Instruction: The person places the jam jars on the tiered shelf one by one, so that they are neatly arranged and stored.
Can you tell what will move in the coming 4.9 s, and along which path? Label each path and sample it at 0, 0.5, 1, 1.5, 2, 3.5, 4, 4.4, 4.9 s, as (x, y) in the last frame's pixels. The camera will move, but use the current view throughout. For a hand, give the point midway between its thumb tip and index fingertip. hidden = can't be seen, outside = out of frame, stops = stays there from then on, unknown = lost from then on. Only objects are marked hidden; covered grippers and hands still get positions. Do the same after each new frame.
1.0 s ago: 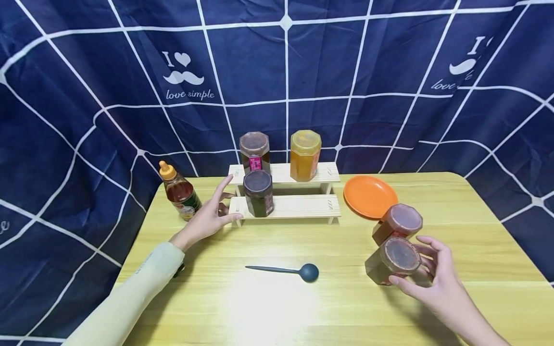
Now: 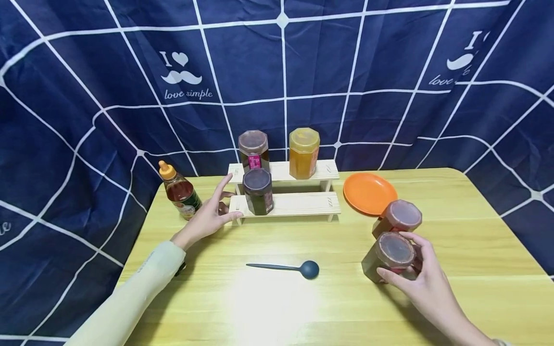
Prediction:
dark brown jam jar with pink label: (388, 257) (377, 249) (358, 231) (339, 212) (320, 202) (294, 192) stops
right hand: (402, 254) (388, 245) (369, 226) (353, 209) (332, 197) (304, 186) (305, 186) (311, 187) (334, 181)

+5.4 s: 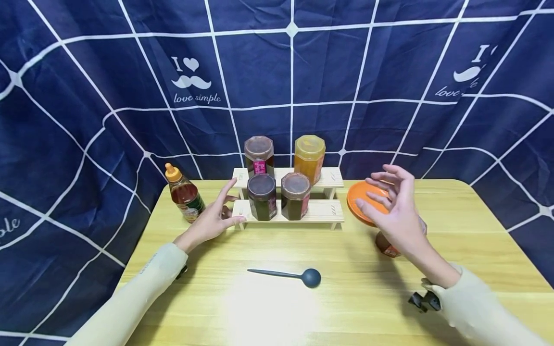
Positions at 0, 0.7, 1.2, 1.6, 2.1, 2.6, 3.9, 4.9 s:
red jam jar with orange-red label: (399, 235) (399, 235) (399, 235) (402, 232) (401, 232) (393, 229) (344, 198) hidden
right hand: (381, 184) (439, 204) (424, 227) (416, 232) (415, 228) (408, 223) (355, 191) unknown

